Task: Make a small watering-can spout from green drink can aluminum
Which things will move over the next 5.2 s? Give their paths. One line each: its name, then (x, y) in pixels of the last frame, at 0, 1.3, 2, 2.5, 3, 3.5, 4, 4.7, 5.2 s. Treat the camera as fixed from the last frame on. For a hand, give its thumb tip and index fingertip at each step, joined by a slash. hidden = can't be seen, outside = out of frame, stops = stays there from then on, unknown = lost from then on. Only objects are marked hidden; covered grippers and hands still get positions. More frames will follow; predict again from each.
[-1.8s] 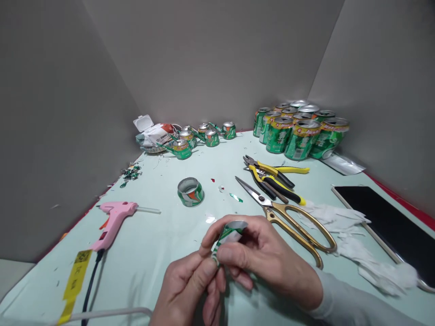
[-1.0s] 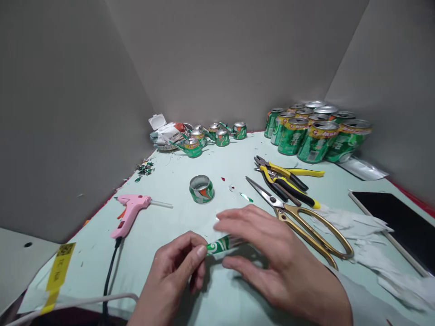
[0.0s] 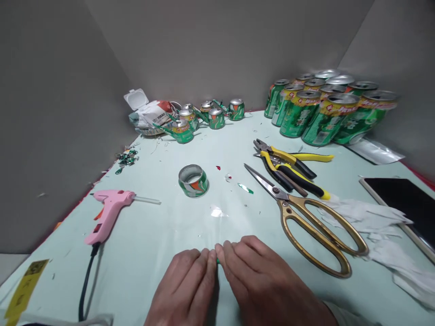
rolled green aluminum piece: (217, 259) (250, 263) (249, 258) (248, 264) (245, 261) (246, 255) (238, 258) (243, 273) (236, 306)
right hand: (238, 262)/(215, 262) (244, 279)/(232, 240) (238, 271)/(250, 253) (247, 283)/(250, 258) (240, 269)/(247, 268) (241, 263)/(249, 265) (246, 258)/(255, 251) (259, 278)/(264, 306) (270, 317)/outside

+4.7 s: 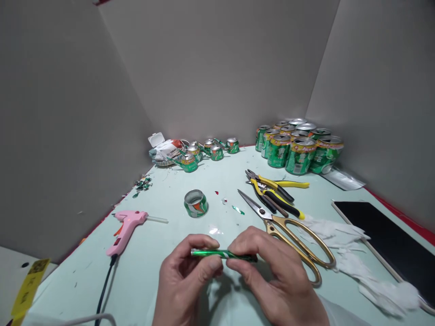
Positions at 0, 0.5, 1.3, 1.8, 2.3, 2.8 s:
rolled green aluminum piece: (224, 254) (216, 264) (223, 255) (219, 258) (208, 253) (209, 251)
left hand: (222, 251)/(215, 248) (213, 256)/(211, 255) (216, 248)/(215, 246) (214, 248)/(215, 250) (206, 243)/(211, 253) (220, 251)/(218, 247)
right hand: (234, 258)/(233, 270) (238, 279)/(222, 278) (229, 261)/(236, 264) (225, 272)/(225, 261) (224, 276)/(224, 274) (227, 268)/(224, 266)

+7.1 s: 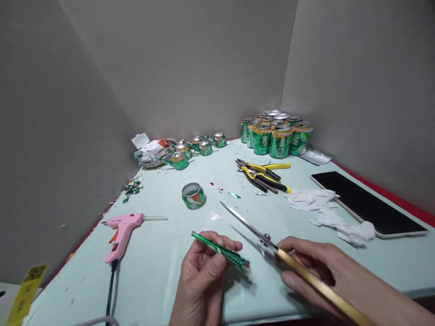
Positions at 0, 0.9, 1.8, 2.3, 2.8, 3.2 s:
rolled green aluminum piece: (222, 251) (224, 246) (253, 281) (256, 281) (253, 272) (232, 255)
gold-handled scissors: (289, 258) (266, 222) (270, 213) (270, 213) (270, 213) (264, 216)
left hand: (231, 249)/(220, 243) (228, 254)/(223, 252) (255, 275)/(257, 289) unknown
right hand: (277, 283)/(283, 284) (274, 228)/(263, 219) (256, 282)/(245, 269) (252, 269)/(269, 277) (264, 249)/(265, 246) (284, 228)/(275, 223)

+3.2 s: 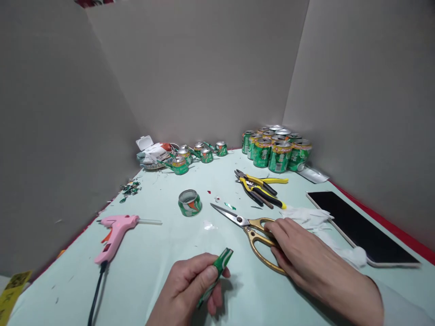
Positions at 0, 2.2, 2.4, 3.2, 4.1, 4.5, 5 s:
rolled green aluminum piece: (219, 267) (224, 204) (225, 204) (228, 211) (223, 213) stops
gold-handled scissors: (256, 229) (263, 215) (262, 215) (267, 217) (268, 216) (268, 219) (266, 220)
left hand: (221, 260)/(231, 280) (222, 201)/(223, 219) (224, 200)/(224, 220) (230, 206)/(229, 225) (227, 207)/(225, 227) (228, 207)/(226, 229) (228, 207)/(230, 225)
right hand: (274, 244)/(265, 238) (263, 243)/(260, 224) (263, 241)/(259, 224) (278, 234)/(266, 231) (267, 249)/(264, 230) (273, 238)/(261, 231) (265, 235)/(265, 235)

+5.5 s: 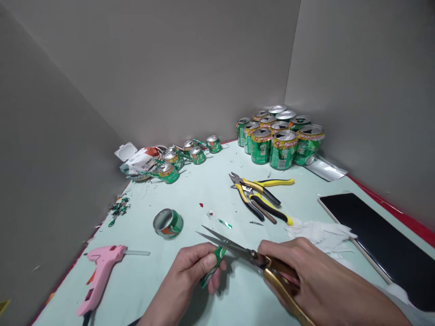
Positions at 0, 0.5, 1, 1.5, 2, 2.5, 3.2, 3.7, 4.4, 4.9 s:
rolled green aluminum piece: (214, 263) (213, 264) (219, 280) (219, 271) (196, 268) (163, 302) (152, 321) outside (191, 315) (194, 309)
gold-handled scissors: (270, 267) (276, 253) (250, 268) (250, 259) (266, 275) (256, 299) (270, 271) (267, 261) (271, 257) (271, 257)
left hand: (221, 251)/(226, 276) (216, 256)/(221, 282) (220, 275)/(230, 297) (218, 270)/(230, 261) (199, 273)/(206, 255) (169, 311)/outside (160, 322)/outside (168, 307)/(188, 319) (182, 306)/(199, 300) (191, 300)/(205, 303)
right hand: (276, 278)/(271, 283) (265, 267)/(263, 256) (221, 291)/(230, 254) (227, 268)/(238, 242) (218, 279)/(241, 249) (223, 318)/(231, 289) (278, 283)/(267, 255) (272, 275)/(265, 256) outside/(192, 304) outside/(196, 289)

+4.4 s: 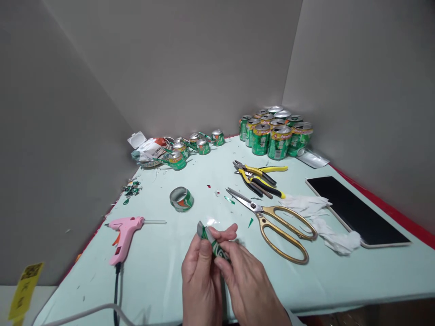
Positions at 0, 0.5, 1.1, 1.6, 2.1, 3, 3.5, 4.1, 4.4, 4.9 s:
rolled green aluminum piece: (213, 244) (214, 243) (220, 247) (226, 255) (229, 258) (239, 265) (251, 286) (248, 279) (248, 282) (253, 273)
left hand: (209, 234)/(219, 235) (213, 235)/(221, 240) (220, 240)/(230, 239) (234, 261)/(238, 250) (234, 257)/(237, 251) (238, 256)/(234, 254) (256, 267)/(250, 274) (248, 262)/(266, 286) (245, 263)/(271, 290) (256, 267)/(268, 293)
right hand: (220, 257)/(212, 241) (222, 259)/(214, 232) (231, 265)/(220, 241) (240, 273)/(231, 275) (245, 277)/(230, 269) (243, 255)/(238, 248) (242, 279)/(248, 263) (248, 249)/(242, 248) (246, 253)/(250, 257) (246, 249)/(253, 255)

